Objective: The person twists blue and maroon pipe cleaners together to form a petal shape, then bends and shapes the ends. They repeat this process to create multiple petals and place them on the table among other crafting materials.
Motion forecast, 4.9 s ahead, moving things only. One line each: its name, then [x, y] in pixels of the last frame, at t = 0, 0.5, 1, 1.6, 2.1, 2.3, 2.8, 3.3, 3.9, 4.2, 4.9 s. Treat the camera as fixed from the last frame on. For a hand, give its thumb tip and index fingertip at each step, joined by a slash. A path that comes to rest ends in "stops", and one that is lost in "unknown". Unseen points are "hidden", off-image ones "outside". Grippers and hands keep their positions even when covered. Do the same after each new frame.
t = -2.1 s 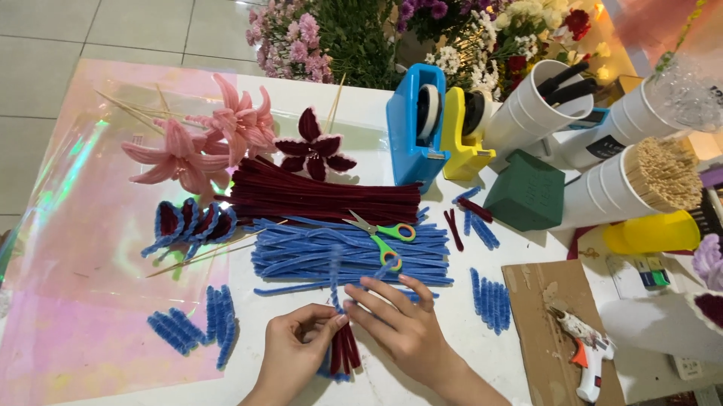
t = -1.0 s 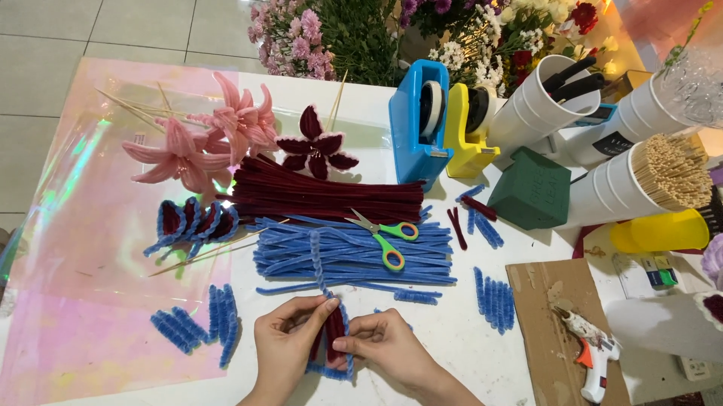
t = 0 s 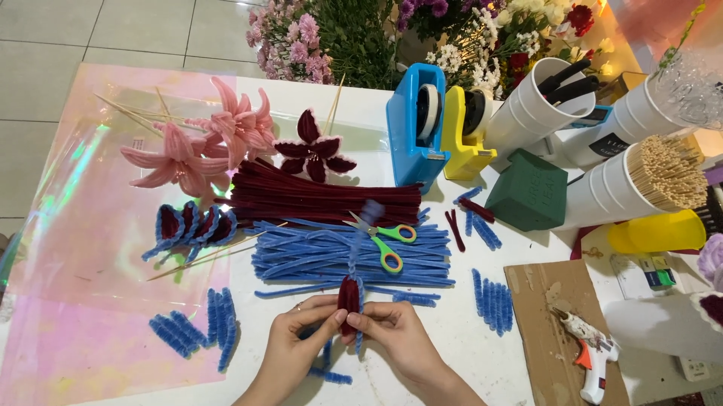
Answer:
blue and maroon pipe cleaner petal: [350, 301] [351, 300] [360, 325] [356, 329] [342, 305] [336, 303] [337, 305] [372, 337] [375, 339] [376, 341] [371, 331]
left hand: [343, 315]/[354, 313] [343, 318]/[354, 311] [321, 317]/[354, 295] [341, 316]/[355, 308] [342, 312]/[351, 327] [338, 310]/[349, 290] [335, 308]/[341, 280] [344, 341]/[358, 319] [346, 343]/[357, 320] [336, 341]/[357, 329] [353, 326]/[358, 328]
right hand: [347, 314]/[338, 323] [345, 319]/[336, 319] [372, 337]/[372, 354] [365, 341]/[364, 358] [341, 323]/[336, 333] [340, 321]/[331, 324] [343, 320]/[339, 328] [388, 337]/[396, 356] [391, 337]/[399, 358] [388, 339]/[399, 359] [386, 332]/[395, 347]

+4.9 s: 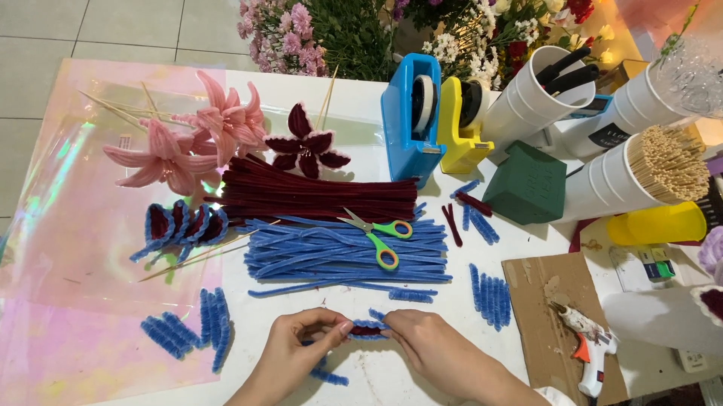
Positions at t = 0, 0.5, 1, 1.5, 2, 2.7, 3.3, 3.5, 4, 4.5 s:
blue and maroon pipe cleaner petal: [367, 330] [367, 334] [372, 337] [370, 333] [362, 337] [368, 332] [371, 336] [375, 338] [378, 330] [379, 318]
left hand: [348, 326]/[354, 327] [342, 328]/[349, 324] [340, 338]/[351, 326] [350, 334]/[355, 308] [343, 329]/[346, 333] [367, 344]/[385, 347] [380, 346]/[376, 373] [382, 339]/[373, 368] [370, 339]/[361, 361] [369, 325]/[365, 337]
right hand: [382, 331]/[392, 345] [383, 333]/[395, 350] [388, 335]/[402, 354] [389, 332]/[405, 349] [378, 339]/[397, 355] [368, 337]/[373, 323] [386, 332]/[380, 334] [390, 337]/[382, 335] [382, 328]/[381, 324] [384, 332]/[386, 327]

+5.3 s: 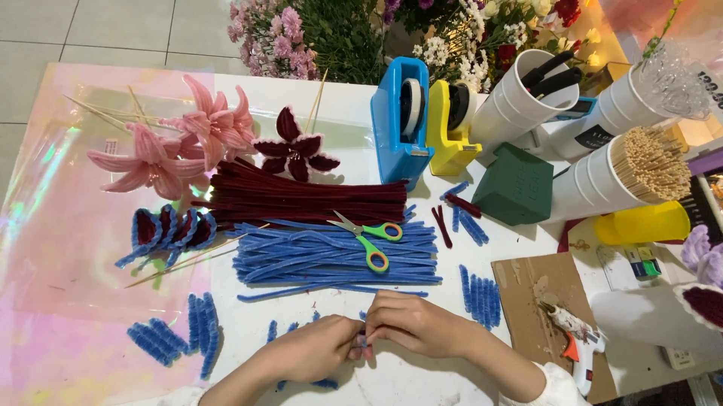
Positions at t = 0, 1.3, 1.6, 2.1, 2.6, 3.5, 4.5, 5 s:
blue and maroon pipe cleaner petal: [361, 339] [371, 332] [378, 327] [384, 330] [381, 323] [363, 301] [384, 340] [389, 350]
left hand: [353, 347]/[355, 362] [354, 348]/[360, 362] [360, 340]/[368, 334] [367, 337]/[390, 324] [366, 318]/[367, 325] [365, 300]/[368, 302] [377, 346]/[362, 357] [374, 358]/[374, 361]
right hand: [372, 337]/[367, 338] [371, 321]/[370, 325] [374, 316]/[376, 319] [381, 317]/[381, 322] [382, 311]/[382, 320] [376, 302]/[368, 304] [397, 338]/[395, 336] [396, 338]/[395, 340]

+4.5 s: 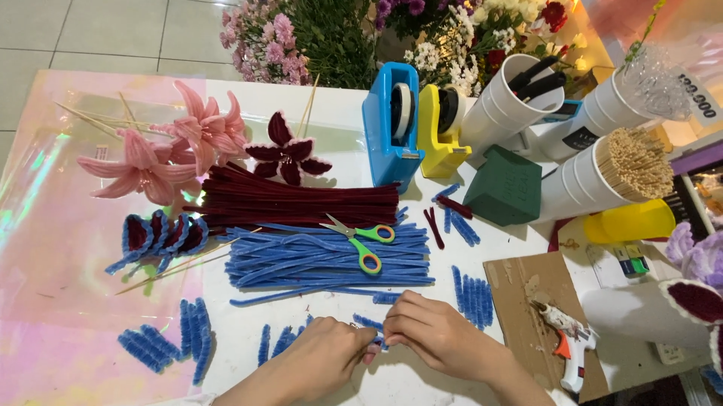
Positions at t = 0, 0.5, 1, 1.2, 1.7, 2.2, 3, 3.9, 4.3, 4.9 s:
blue and maroon pipe cleaner petal: [376, 341] [382, 350] [373, 328] [374, 327] [369, 326] [374, 330] [384, 335] [350, 314] [347, 322] [355, 328]
left hand: [371, 348]/[356, 358] [368, 359]/[367, 362] [372, 329]/[364, 359] [365, 335]/[360, 344] [372, 326]/[368, 355] [357, 333]/[365, 337] [371, 331]/[369, 338] [366, 313]/[370, 313] [362, 322]/[370, 330] [366, 331]/[372, 331]
right hand: [388, 337]/[387, 336] [387, 338]/[387, 340] [391, 347]/[394, 339] [386, 348]/[393, 339] [392, 337]/[391, 330] [384, 344]/[383, 333] [389, 324]/[393, 329] [384, 322]/[380, 323] [373, 332]/[372, 324] [373, 325]/[375, 328]

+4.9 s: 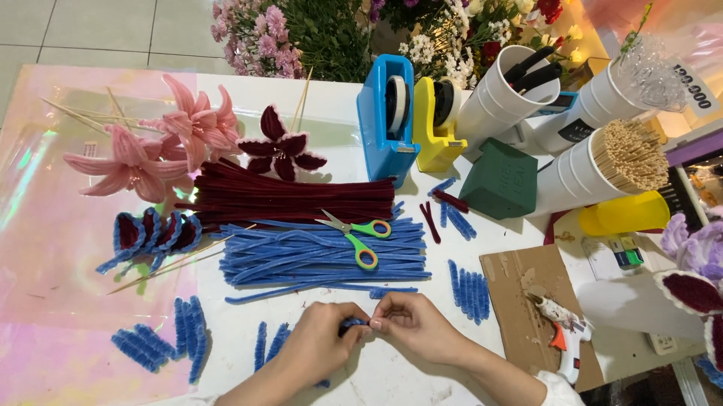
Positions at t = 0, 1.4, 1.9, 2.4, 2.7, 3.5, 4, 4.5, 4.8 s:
blue and maroon pipe cleaner petal: [352, 324] [351, 290] [349, 298] [366, 279] [373, 281] [366, 284] [356, 278] [345, 276] [347, 277]
left hand: [363, 327]/[370, 327] [371, 306]/[369, 302] [372, 306]/[373, 301] [364, 297]/[367, 290] [368, 300]/[371, 290] [370, 310]/[359, 304] [363, 303]/[356, 296] [358, 290]/[357, 289] [359, 292]/[348, 302]
right hand: [370, 320]/[373, 323] [381, 309]/[380, 304] [376, 314]/[378, 308] [374, 305]/[375, 293] [373, 303]/[376, 289] [373, 305]/[378, 294] [373, 299]/[378, 294] [366, 304]/[368, 297] [364, 301]/[363, 299]

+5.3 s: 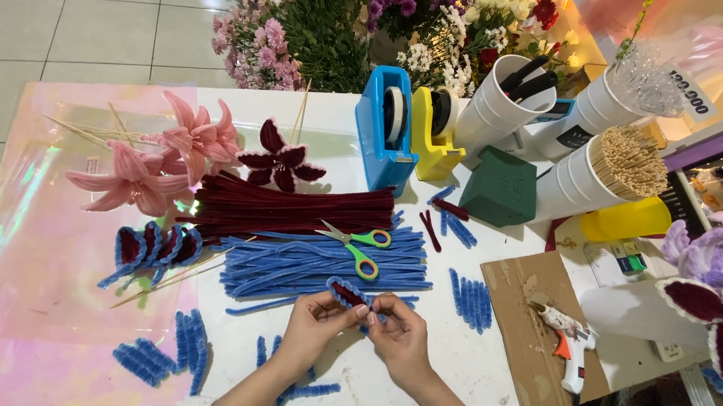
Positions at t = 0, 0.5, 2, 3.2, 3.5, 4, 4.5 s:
blue and maroon pipe cleaner petal: [348, 294] [344, 288] [351, 289] [366, 301] [366, 301] [366, 306] [362, 306]
left hand: [364, 311]/[365, 310] [358, 302]/[359, 300] [359, 303]/[363, 295] [358, 304]/[362, 301] [356, 304]/[357, 297] [360, 305]/[357, 305] [360, 306]/[359, 303]
right hand: [369, 316]/[369, 311] [373, 303]/[363, 307] [372, 307]/[372, 299] [377, 302]/[375, 301] [378, 301]/[377, 301] [377, 302]/[377, 300] [370, 303]/[371, 302]

